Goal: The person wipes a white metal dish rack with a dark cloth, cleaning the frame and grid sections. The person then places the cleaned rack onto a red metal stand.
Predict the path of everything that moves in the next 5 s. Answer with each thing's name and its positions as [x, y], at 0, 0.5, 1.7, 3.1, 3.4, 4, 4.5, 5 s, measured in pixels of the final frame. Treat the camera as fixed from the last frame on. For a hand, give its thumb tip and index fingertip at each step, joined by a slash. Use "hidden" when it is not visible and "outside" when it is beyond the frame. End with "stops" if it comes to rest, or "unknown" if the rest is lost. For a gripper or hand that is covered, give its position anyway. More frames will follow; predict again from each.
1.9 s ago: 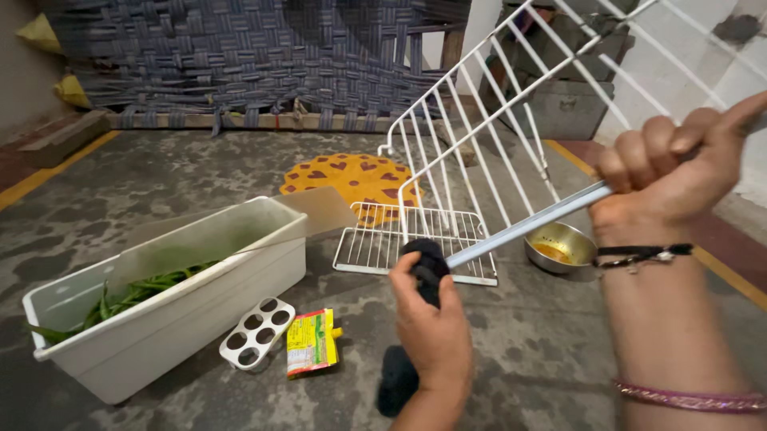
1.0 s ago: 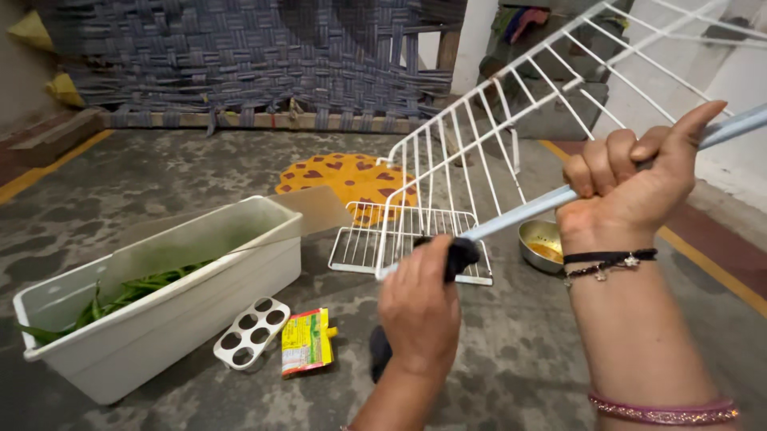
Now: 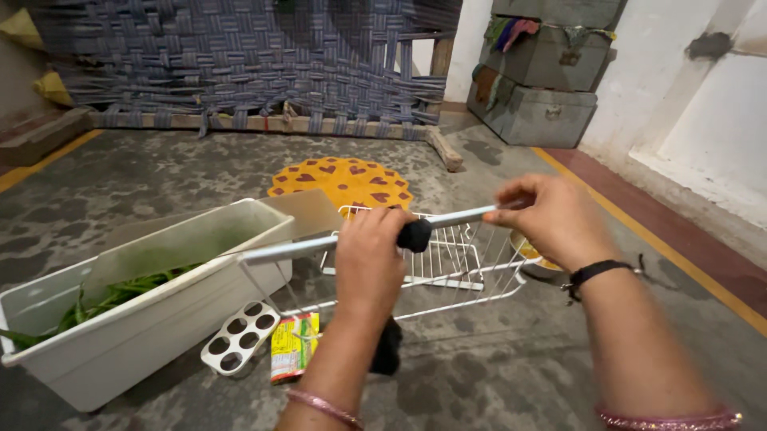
white wire rack with pale blue edge: [401, 266] [418, 297] [465, 285] [421, 273] [417, 280] [419, 269] [414, 263] [425, 279]
dark cloth: [407, 245] [453, 217] [327, 250] [376, 212] [447, 150] [357, 178] [403, 207] [409, 191]
left hand: [395, 237]/[411, 221] [440, 205]/[458, 185] [307, 173]/[290, 158] [309, 96]/[313, 84] [446, 148]/[437, 139] [358, 170]/[344, 166] [452, 157]/[429, 134] [413, 117]/[409, 141]
right hand: [489, 217]/[506, 201] [482, 212]/[489, 224] [499, 222]/[532, 211] [458, 217]/[450, 200] [465, 215]/[454, 192] [481, 197]/[470, 158] [472, 142]/[448, 149] [495, 170]/[454, 167]

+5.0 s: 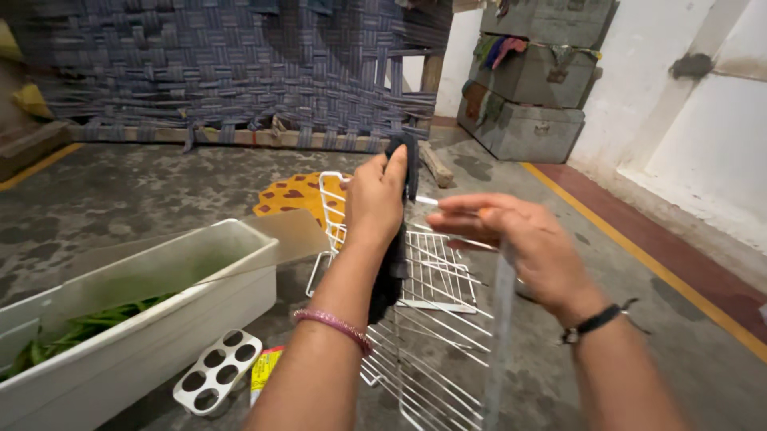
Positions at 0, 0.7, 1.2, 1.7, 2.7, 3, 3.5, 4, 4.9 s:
white wire rack with pale blue edge: [413, 317] [439, 332] [426, 328] [441, 321] [431, 317] [436, 317] [434, 317] [435, 312] [442, 343]
dark cloth: [398, 221] [439, 235] [405, 207] [382, 276] [395, 304] [389, 248] [382, 213] [368, 219] [455, 260]
left hand: [402, 147]/[397, 170] [437, 223]/[424, 214] [419, 178]/[393, 186] [445, 257]/[427, 221] [380, 322]/[379, 308] [364, 226]/[341, 205] [375, 259]/[378, 207] [387, 216]/[351, 214] [485, 263]/[454, 229]
right hand: [486, 207]/[443, 202] [460, 230]/[461, 236] [458, 234]/[456, 245] [471, 221]/[459, 235] [474, 229]/[461, 222] [477, 256]/[463, 220] [489, 264]/[466, 230] [485, 266]/[468, 237] [485, 243]/[482, 241]

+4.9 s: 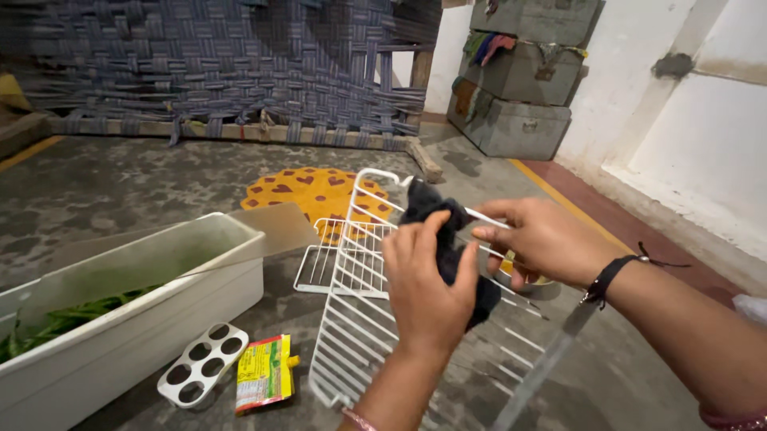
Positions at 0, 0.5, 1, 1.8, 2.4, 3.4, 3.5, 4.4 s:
white wire rack with pale blue edge: [431, 329] [429, 331] [405, 336] [457, 304] [457, 318] [453, 318] [452, 318] [464, 348]
dark cloth: [446, 245] [406, 294] [365, 264] [433, 278] [430, 260] [386, 248] [399, 230] [397, 316]
left hand: [476, 249]/[445, 214] [412, 281]/[387, 263] [366, 258]/[346, 241] [449, 287]/[436, 247] [440, 274]/[428, 241] [371, 218]/[367, 210] [385, 207]/[380, 198] [416, 334]/[390, 299]
right hand: [476, 229]/[472, 228] [474, 242]/[473, 252] [452, 243]/[452, 241] [480, 265]/[455, 237] [507, 258]/[498, 235] [518, 264]/[511, 243] [516, 267]/[512, 244] [499, 283]/[489, 261]

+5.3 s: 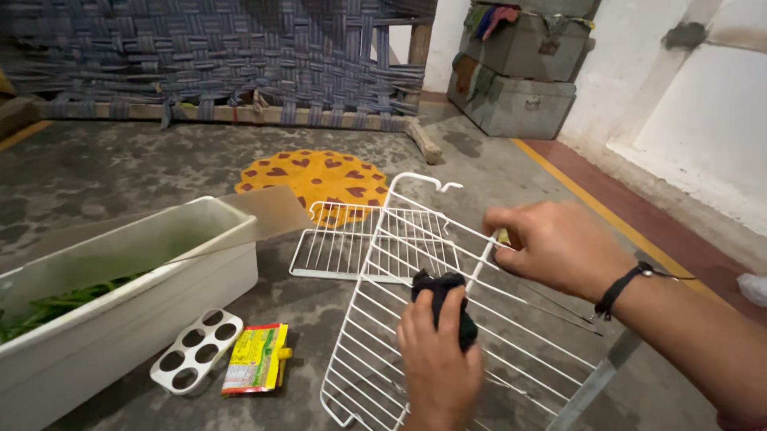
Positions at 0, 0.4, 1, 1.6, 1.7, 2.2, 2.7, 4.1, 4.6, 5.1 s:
white wire rack with pale blue edge: [455, 317] [438, 330] [442, 320] [428, 321] [431, 314] [432, 311] [435, 318] [446, 315] stops
dark cloth: [443, 303] [379, 277] [371, 270] [336, 270] [357, 277] [350, 280] [337, 285] [347, 317] [362, 321] [337, 324]
left hand: [471, 333]/[451, 280] [405, 294]/[377, 260] [376, 268]/[356, 246] [350, 275]/[315, 256] [377, 291]/[346, 264] [361, 294]/[335, 264] [348, 308]/[324, 275] [357, 350]/[346, 311] [378, 352]/[373, 318] [341, 341]/[328, 324]
right hand: [493, 250]/[487, 227] [468, 251]/[455, 227] [462, 255]/[462, 233] [424, 293]/[440, 238] [431, 287]/[447, 238] [442, 281]/[462, 237] [444, 282]/[470, 232] [457, 281]/[479, 230] [455, 286]/[475, 231] [451, 284]/[479, 231]

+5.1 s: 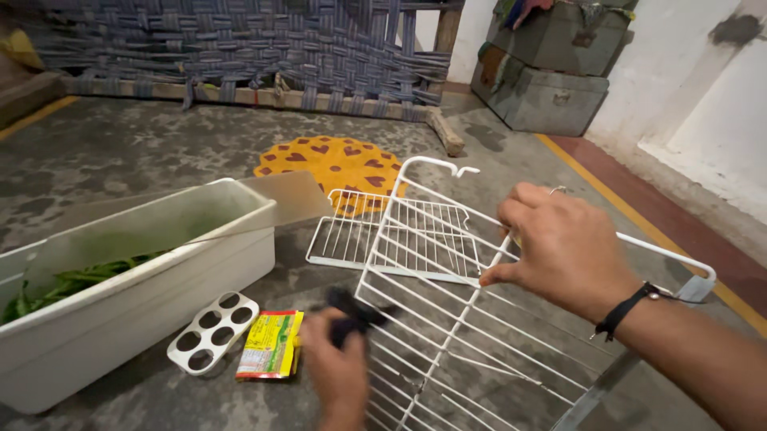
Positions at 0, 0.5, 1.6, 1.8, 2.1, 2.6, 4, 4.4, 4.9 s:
white wire rack with pale blue edge: [467, 314] [450, 323] [466, 324] [465, 318] [479, 304] [496, 299] [428, 276] [456, 275] [462, 273]
dark cloth: [351, 317] [351, 305] [333, 355] [336, 325] [351, 238] [414, 300] [510, 232] [536, 220] [490, 227]
left hand: [355, 334]/[342, 317] [357, 321]/[340, 287] [318, 327]/[309, 341] [317, 293]/[310, 316] [311, 202]/[331, 207] [388, 242]/[403, 263] [508, 241]/[513, 234] [578, 222]/[545, 202] [517, 224]/[494, 221]
right hand: [477, 284]/[509, 230] [462, 292]/[486, 231] [471, 296]/[505, 235] [468, 260]/[499, 235] [510, 223]/[537, 233] [551, 206]/[543, 223] [565, 218]/[524, 242] [564, 192]/[521, 225] [562, 207]/[532, 253]

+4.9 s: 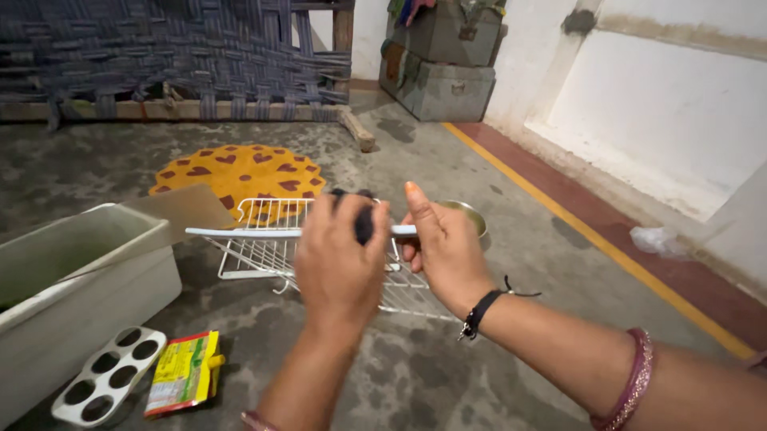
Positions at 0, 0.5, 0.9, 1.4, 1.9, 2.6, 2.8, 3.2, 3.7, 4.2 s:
white wire rack with pale blue edge: [342, 266] [368, 269] [339, 280] [322, 325] [330, 332] [334, 331] [334, 333] [338, 332] [398, 381] [405, 394]
dark cloth: [360, 218] [360, 233] [372, 230] [421, 282] [340, 260] [345, 265] [389, 285] [261, 272] [361, 409] [348, 381]
left hand: [381, 212]/[363, 212] [366, 190]/[347, 191] [400, 230]/[375, 198] [430, 294]/[413, 268] [354, 265]/[342, 251] [369, 239]/[344, 249] [404, 280]/[386, 271] [275, 247]/[249, 244] [371, 404]/[359, 391] [356, 349]/[335, 343]
right hand: [416, 191]/[404, 236] [435, 169]/[428, 218] [415, 188]/[425, 225] [430, 262]/[448, 298] [421, 300]/[432, 299] [402, 320]/[415, 303] [401, 326]/[429, 308] [390, 328]/[418, 317] [386, 391]/[396, 371] [387, 408]/[386, 370]

